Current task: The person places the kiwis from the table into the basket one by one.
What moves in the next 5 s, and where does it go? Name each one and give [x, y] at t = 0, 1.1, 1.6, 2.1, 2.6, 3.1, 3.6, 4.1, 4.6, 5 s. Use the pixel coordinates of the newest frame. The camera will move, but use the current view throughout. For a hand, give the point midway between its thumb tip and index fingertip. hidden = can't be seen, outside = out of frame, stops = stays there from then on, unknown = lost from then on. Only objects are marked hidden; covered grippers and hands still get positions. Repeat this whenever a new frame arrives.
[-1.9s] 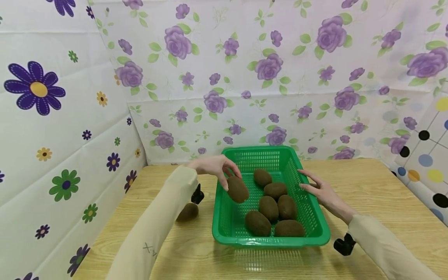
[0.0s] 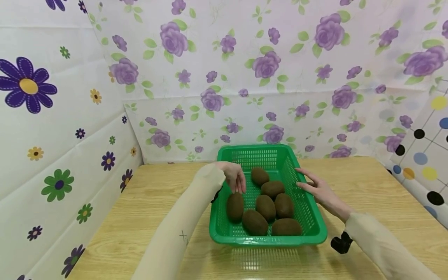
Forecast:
brown kiwi: [183, 212] [183, 212] [183, 212] [183, 212] [183, 212] [182, 211] [183, 210] [183, 196] [194, 180] [208, 173]
left hand: [236, 191] [222, 172] [196, 175] [182, 191] [178, 201] [179, 206] [179, 206] [179, 191] [189, 175] [203, 169]

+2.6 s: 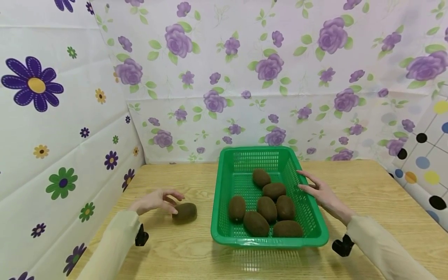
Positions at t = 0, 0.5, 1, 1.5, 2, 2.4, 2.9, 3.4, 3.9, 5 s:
brown kiwi: [185, 212] [184, 211] [185, 210] [185, 196] [196, 180] [210, 173] [229, 173] [244, 182] [250, 184] [251, 192]
left hand: [179, 201] [181, 206] [181, 206] [181, 191] [191, 175] [206, 170] [224, 169] [239, 176] [246, 178] [248, 183]

